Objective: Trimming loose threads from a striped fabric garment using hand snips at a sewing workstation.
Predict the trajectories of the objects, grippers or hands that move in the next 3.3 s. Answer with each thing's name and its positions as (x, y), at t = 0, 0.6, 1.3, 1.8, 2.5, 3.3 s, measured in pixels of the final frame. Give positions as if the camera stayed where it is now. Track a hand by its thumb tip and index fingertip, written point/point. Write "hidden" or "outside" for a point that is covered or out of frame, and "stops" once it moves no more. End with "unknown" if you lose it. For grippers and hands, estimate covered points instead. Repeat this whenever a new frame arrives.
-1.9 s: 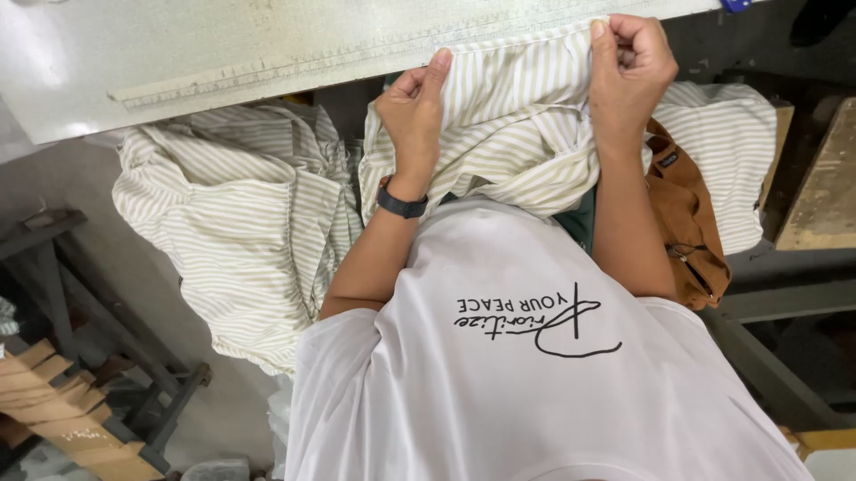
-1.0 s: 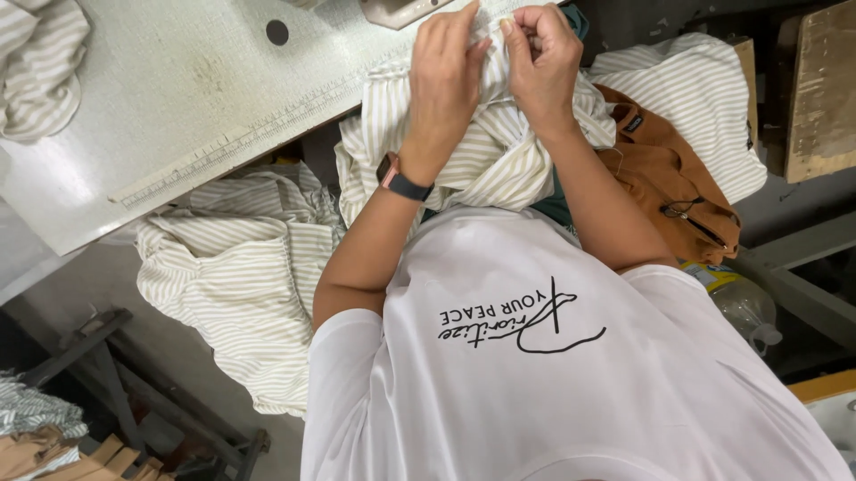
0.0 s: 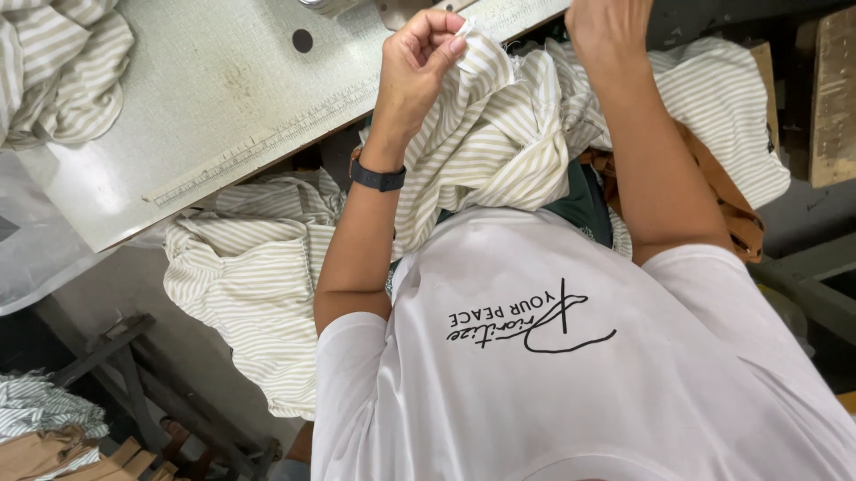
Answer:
beige and white striped garment: (488, 134) (489, 150) (487, 153) (487, 145) (484, 155) (457, 163)
blue thread snips: hidden (516, 62) (503, 58) (500, 59) (496, 60) (483, 41)
left hand: (466, 38)/(466, 27) (486, 53)/(489, 47) (492, 61)/(492, 61) (484, 52)/(482, 53) (481, 69)/(472, 66) (471, 56)/(451, 36)

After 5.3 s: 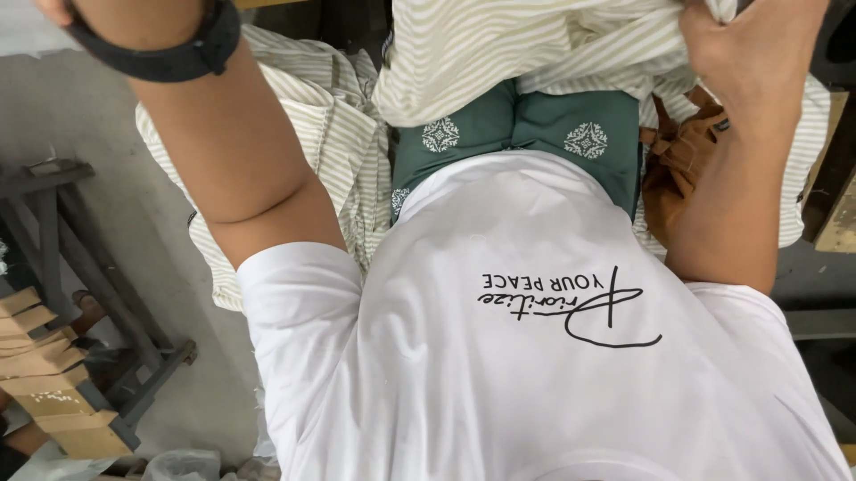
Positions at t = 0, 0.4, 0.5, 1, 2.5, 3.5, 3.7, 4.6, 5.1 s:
beige and white striped garment: hidden (556, 47) (459, 135) (514, 116) (512, 111) (536, 120) (530, 125) (545, 124) (546, 106)

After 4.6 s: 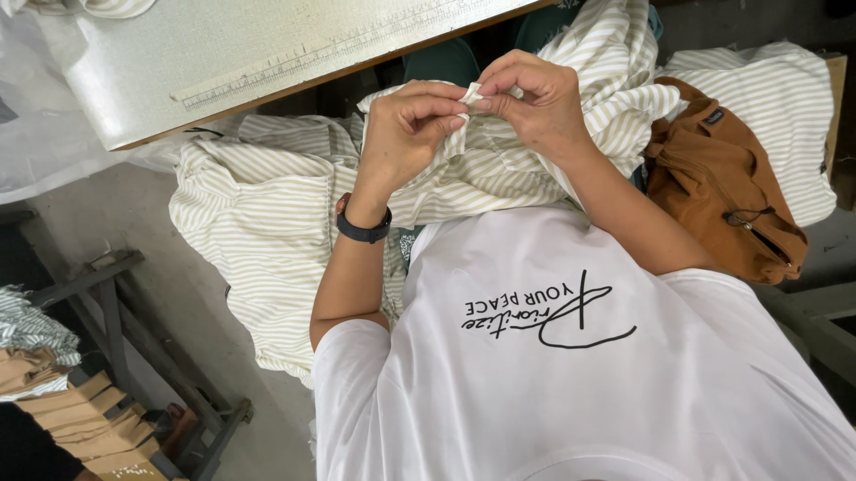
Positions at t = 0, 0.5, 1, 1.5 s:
beige and white striped garment: (508, 158) (510, 138) (534, 161) (531, 129)
left hand: (465, 118)/(467, 111) (475, 138)/(496, 133) (470, 99)/(476, 90) (472, 47)/(483, 42)
right hand: (472, 100)/(482, 97) (511, 58)/(512, 49) (504, 83)/(493, 84) (482, 56)/(482, 56)

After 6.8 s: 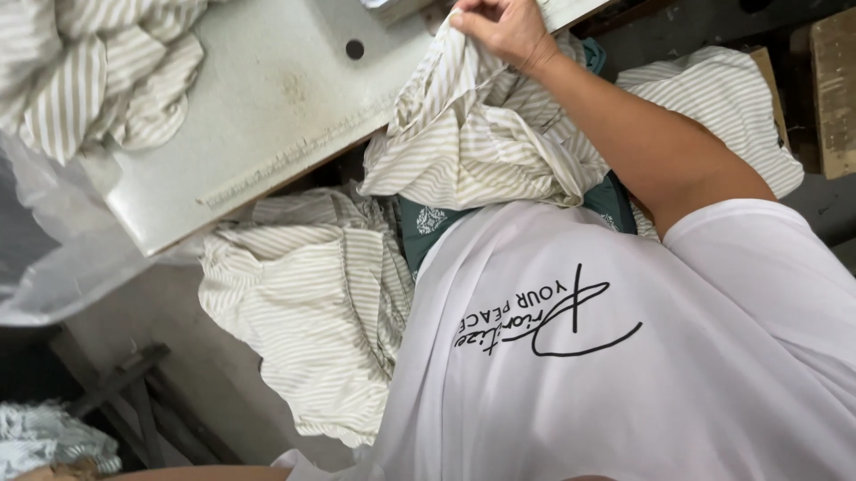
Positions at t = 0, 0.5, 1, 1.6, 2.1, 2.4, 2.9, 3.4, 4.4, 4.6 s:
beige and white striped garment: (488, 134) (476, 140) (462, 146) (468, 154) (479, 147) (473, 151) (471, 152) (450, 158) (455, 152) (459, 148)

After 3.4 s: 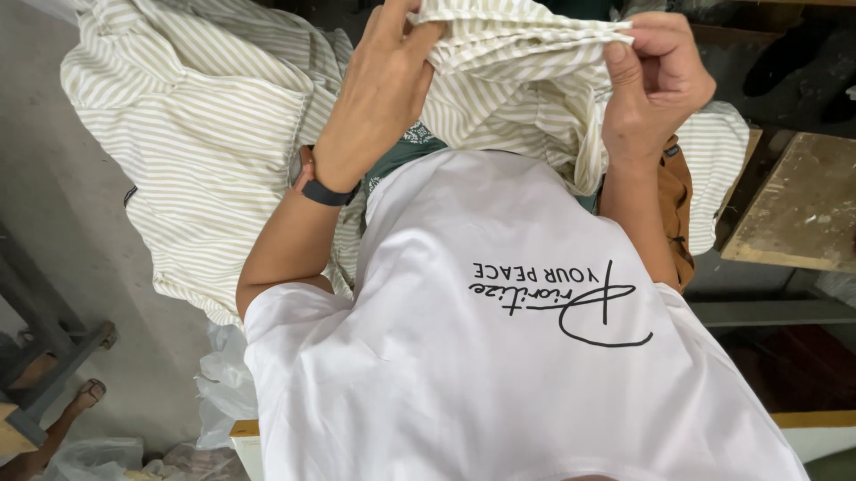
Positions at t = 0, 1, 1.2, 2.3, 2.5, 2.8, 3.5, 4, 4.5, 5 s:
beige and white striped garment: (515, 80) (514, 75) (519, 74) (540, 80) (557, 79) (560, 79) (563, 81) (551, 78) (554, 76) (564, 73)
left hand: (410, 56)/(434, 42) (444, 48)/(432, 43) (451, 47)/(439, 35) (473, 45)/(458, 31) (489, 43)/(479, 30) (492, 42)/(488, 31) (492, 37)/(488, 34) (474, 26)/(464, 28) (464, 16)/(445, 1) (458, 33)/(452, 11)
right hand: (615, 48)/(624, 44) (615, 35)/(624, 28) (618, 35)/(626, 31) (639, 48)/(655, 48) (653, 55)/(675, 52) (657, 56)/(675, 50) (655, 51)/(673, 51) (640, 46)/(658, 46) (629, 46)/(643, 53) (637, 43)/(648, 59)

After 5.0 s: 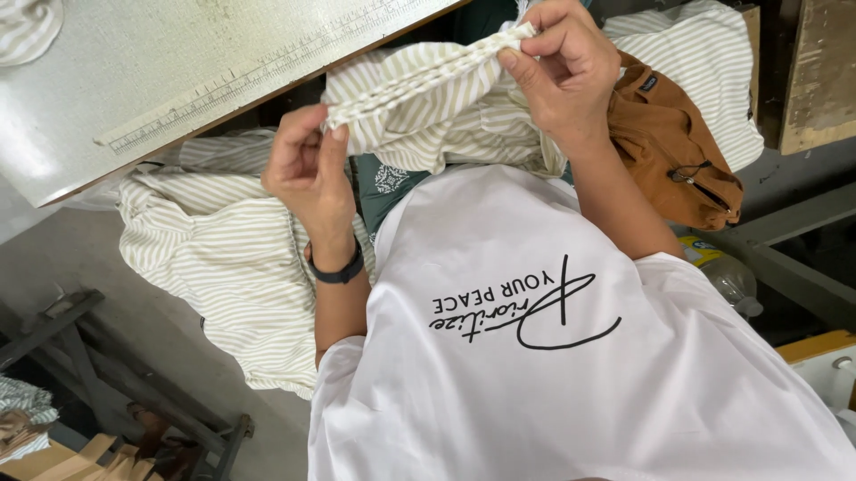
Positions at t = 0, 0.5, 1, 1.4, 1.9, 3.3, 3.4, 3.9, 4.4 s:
beige and white striped garment: (448, 107) (438, 114) (440, 117) (436, 118) (469, 123) stops
left hand: (338, 123)/(324, 110) (333, 130)/(324, 120) (347, 119)/(333, 104) (343, 143)/(338, 90) (436, 100)/(446, 84) (433, 106)/(447, 80) (437, 105)/(447, 80) (436, 103)/(443, 91) (437, 106)/(443, 94)
right hand: (504, 47)/(524, 54) (480, 67)/(481, 50) (490, 61)/(487, 59) (465, 79)/(463, 77) (470, 86)/(465, 68) (463, 84)/(474, 81) (461, 85)/(475, 82) (457, 93)/(461, 62) (464, 95)/(455, 88)

